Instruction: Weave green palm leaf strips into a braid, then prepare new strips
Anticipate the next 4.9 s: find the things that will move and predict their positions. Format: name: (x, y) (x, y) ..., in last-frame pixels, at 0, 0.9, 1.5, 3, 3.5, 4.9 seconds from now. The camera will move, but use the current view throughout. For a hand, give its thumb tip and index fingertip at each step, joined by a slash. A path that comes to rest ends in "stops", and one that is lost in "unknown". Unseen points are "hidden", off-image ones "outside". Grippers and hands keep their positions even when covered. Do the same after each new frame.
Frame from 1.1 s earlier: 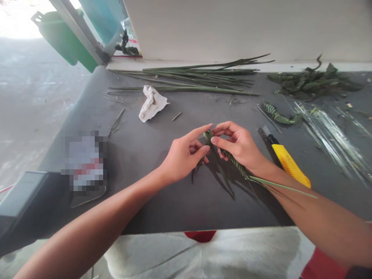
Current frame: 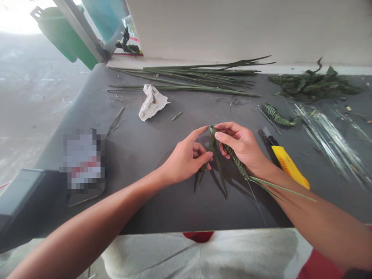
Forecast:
green palm leaf braid with long loose ends: (235, 158) (236, 158) (231, 163) (225, 156) (230, 165) (232, 160)
left hand: (212, 155)/(209, 129) (214, 159)/(213, 129) (204, 138)/(200, 140) (193, 139)/(195, 144) (187, 132)/(189, 135) (207, 149)/(205, 148)
right hand: (214, 136)/(215, 130) (215, 134)/(214, 129) (206, 145)/(207, 140) (207, 150)/(206, 145) (206, 148)/(209, 141) (211, 140)/(214, 135)

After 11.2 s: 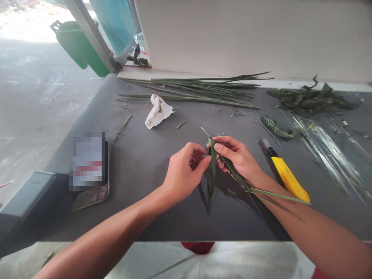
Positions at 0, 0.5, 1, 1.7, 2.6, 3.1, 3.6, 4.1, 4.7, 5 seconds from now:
green palm leaf braid with long loose ends: (232, 170) (226, 173) (227, 174) (231, 170) (229, 174) (233, 170) (232, 172) (232, 172) (231, 172) (228, 177)
left hand: (208, 158)/(204, 157) (218, 159)/(207, 165) (211, 162)/(210, 164) (205, 160)/(210, 157) (202, 161)/(202, 162) (202, 159)/(204, 159) (201, 156)/(203, 159) (202, 158)/(201, 163) (198, 157)/(198, 161) (198, 162)/(199, 167)
right hand: (213, 146)/(211, 142) (208, 152)/(209, 146) (208, 151)/(210, 145) (214, 147)/(214, 143) (210, 155)/(207, 151) (214, 153)/(207, 150) (212, 157)/(205, 156) (212, 154)/(207, 154) (209, 156)/(204, 156) (204, 161)/(200, 161)

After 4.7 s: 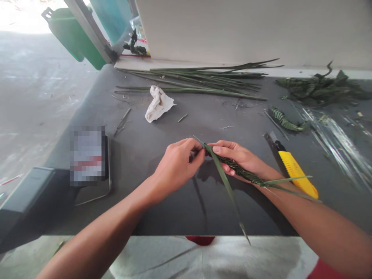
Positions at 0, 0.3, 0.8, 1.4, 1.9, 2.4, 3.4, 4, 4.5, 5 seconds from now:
green palm leaf braid with long loose ends: (235, 167) (232, 172) (236, 172) (239, 167) (238, 168) (236, 170) (235, 172) (234, 176) (234, 175) (236, 169)
left hand: (200, 152)/(200, 155) (201, 157)/(201, 162) (206, 152)/(203, 160) (210, 155)/(208, 155) (205, 151)/(204, 155) (202, 151)/(203, 156) (204, 158)/(201, 169) (204, 163)/(201, 171) (203, 160)/(200, 162) (209, 154)/(206, 164)
right hand: (212, 150)/(207, 150) (207, 156)/(202, 156) (209, 155)/(205, 154) (216, 145)/(207, 143) (216, 147)/(208, 146) (213, 152)/(207, 151) (211, 154)/(206, 154) (207, 158)/(202, 157) (206, 160)/(204, 152) (212, 149)/(211, 136)

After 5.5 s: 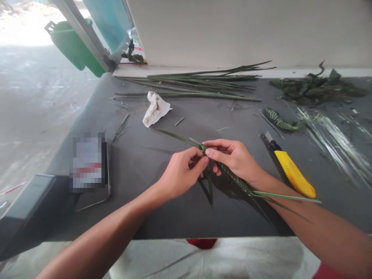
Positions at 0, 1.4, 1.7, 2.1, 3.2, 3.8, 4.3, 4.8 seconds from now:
left hand: (210, 158)/(205, 167) (204, 155)/(205, 151) (204, 155)/(202, 154) (208, 156)/(202, 158) (205, 145)/(198, 161) (208, 152)/(203, 165) (216, 163)/(209, 175) (205, 149)/(200, 160)
right hand: (204, 152)/(201, 147) (205, 154)/(203, 149) (205, 154)/(206, 163) (206, 153)/(209, 162) (207, 153)/(211, 160) (207, 150)/(211, 157) (207, 148)/(209, 155) (211, 143)/(214, 151)

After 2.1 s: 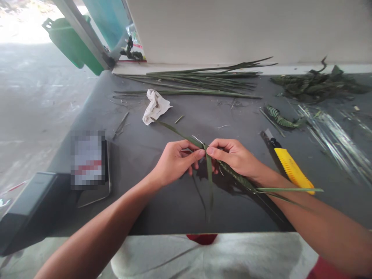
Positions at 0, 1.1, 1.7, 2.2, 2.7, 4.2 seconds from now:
green palm leaf braid with long loose ends: (232, 173) (234, 172) (234, 169) (230, 172) (234, 165) (230, 170)
left hand: (208, 153)/(202, 156) (204, 142)/(198, 158) (208, 149)/(203, 163) (216, 160)/(209, 172) (205, 147)/(200, 157) (206, 149)/(194, 153)
right hand: (205, 150)/(209, 159) (206, 150)/(211, 157) (207, 147)/(211, 154) (207, 145)/(209, 153) (210, 140)/(214, 148) (206, 148)/(211, 154)

